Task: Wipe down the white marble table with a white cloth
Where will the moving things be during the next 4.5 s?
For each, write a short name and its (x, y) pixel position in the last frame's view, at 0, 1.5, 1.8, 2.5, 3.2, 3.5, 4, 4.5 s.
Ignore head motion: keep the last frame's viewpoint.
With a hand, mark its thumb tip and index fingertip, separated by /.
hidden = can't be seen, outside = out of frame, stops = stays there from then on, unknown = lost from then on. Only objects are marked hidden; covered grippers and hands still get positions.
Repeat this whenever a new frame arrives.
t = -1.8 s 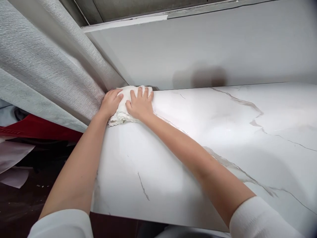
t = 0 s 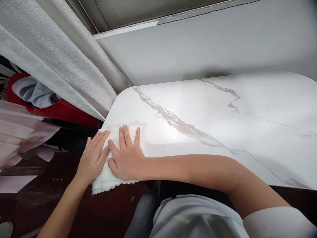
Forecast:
white cloth: (115, 159) (139, 92) (145, 92) (151, 113) (154, 156) (174, 162) (180, 141) (172, 100)
left hand: (107, 147)/(110, 131) (137, 82)/(138, 82) (143, 81)/(144, 81) (149, 104)/(149, 96) (150, 143)/(149, 127) (168, 151)/(169, 131) (177, 130)/(178, 117) (170, 90)/(171, 85)
right hand: (107, 158)/(110, 139) (141, 83)/(142, 82) (147, 82)/(149, 81) (154, 107)/(154, 99) (156, 153)/(154, 134) (174, 161)/(170, 139) (181, 137)/(177, 121) (173, 93)/(172, 87)

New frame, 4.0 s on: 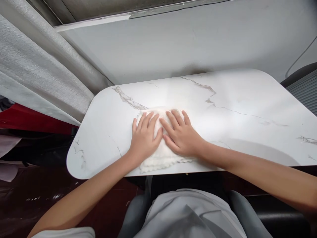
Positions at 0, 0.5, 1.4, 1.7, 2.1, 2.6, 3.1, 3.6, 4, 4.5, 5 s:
white cloth: (163, 139) (154, 99) (175, 87) (181, 90) (186, 116) (207, 156) (241, 154) (213, 104) (206, 87) (215, 83) (240, 85)
left hand: (159, 128)/(160, 116) (151, 89)/(152, 84) (172, 75)/(171, 73) (177, 80)/(176, 76) (183, 105)/(181, 96) (207, 147)/(204, 126) (247, 151)/(239, 121) (214, 96)/(212, 86) (205, 78)/(205, 72) (216, 72)/(211, 68) (243, 77)/(237, 71)
right hand: (164, 136)/(159, 120) (155, 91)/(153, 86) (178, 75)/(173, 74) (183, 81)/(178, 78) (188, 106)/(183, 98) (211, 148)/(201, 128) (246, 146)/(238, 123) (218, 95)/(209, 87) (210, 77)/(202, 72) (218, 70)/(212, 67) (245, 75)/(242, 68)

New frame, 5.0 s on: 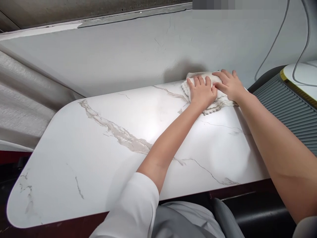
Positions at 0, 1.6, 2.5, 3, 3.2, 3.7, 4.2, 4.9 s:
white cloth: (212, 93) (274, 162) (251, 117) (227, 93) (223, 91) (215, 91) (241, 116) (252, 169)
left hand: (213, 85)/(208, 78) (306, 163)/(288, 143) (261, 108)/(248, 95) (231, 83)/(223, 78) (228, 79)/(220, 78) (219, 82)/(212, 76) (246, 109)/(234, 95) (271, 179)/(261, 148)
right hand: (215, 84)/(213, 76) (284, 142)/(273, 124) (258, 99)/(247, 95) unknown

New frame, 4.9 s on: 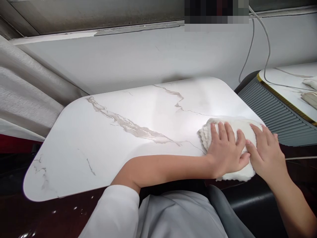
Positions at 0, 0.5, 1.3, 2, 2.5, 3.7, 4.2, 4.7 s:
white cloth: (234, 147) (214, 154) (191, 108) (181, 92) (173, 92) (181, 141) (164, 156) (150, 134)
left hand: (247, 151)/(239, 129) (218, 154)/(212, 131) (190, 98)/(188, 94) (180, 79)/(181, 78) (170, 80)/(170, 80) (183, 131)/(180, 120) (163, 144)/(163, 130) (149, 123)/(150, 114)
right hand: (246, 141)/(249, 121) (216, 140)/(216, 124) (192, 95)/(192, 89) (184, 78)/(185, 76) (174, 78)/(176, 79) (186, 129)/(189, 116) (166, 142)/(165, 125) (153, 124)/(151, 114)

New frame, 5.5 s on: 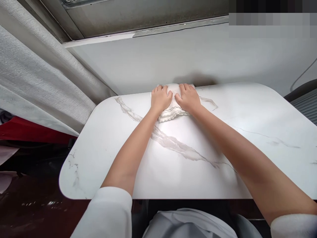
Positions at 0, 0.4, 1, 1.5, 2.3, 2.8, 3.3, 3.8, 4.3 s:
white cloth: (173, 102) (170, 100) (155, 103) (154, 131) (118, 185) (126, 132) (131, 108) (128, 104) (112, 109)
left hand: (168, 91)/(168, 88) (165, 88)/(166, 86) (151, 93)/(151, 89) (149, 120)/(150, 112) (108, 169)/(113, 153) (120, 121)/(123, 114) (124, 98)/(124, 95) (121, 93)/(123, 92) (106, 98)/(108, 96)
right hand: (178, 94)/(178, 90) (175, 90)/(175, 88) (159, 94)/(161, 89) (156, 126)/(160, 112) (111, 188)/(112, 162) (127, 124)/(126, 117) (138, 98)/(137, 95) (134, 94)/(135, 92) (110, 109)/(116, 94)

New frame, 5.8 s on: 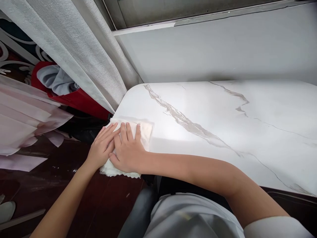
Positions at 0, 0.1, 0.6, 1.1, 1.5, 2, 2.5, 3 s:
white cloth: (126, 147) (125, 146) (134, 121) (142, 100) (151, 92) (162, 91) (159, 107) (150, 134)
left hand: (115, 138)/(123, 126) (115, 136)/(123, 125) (130, 111)/(133, 105) (137, 90)/(142, 87) (147, 82)/(150, 80) (158, 82)/(161, 80) (156, 97)/(159, 92) (147, 122)/(151, 115)
right hand: (111, 153)/(118, 135) (111, 149)/(118, 133) (131, 115)/(131, 107) (139, 93)/(140, 88) (150, 84)/(149, 80) (161, 85)/(161, 80) (158, 102)/(159, 94) (149, 130)/(150, 118)

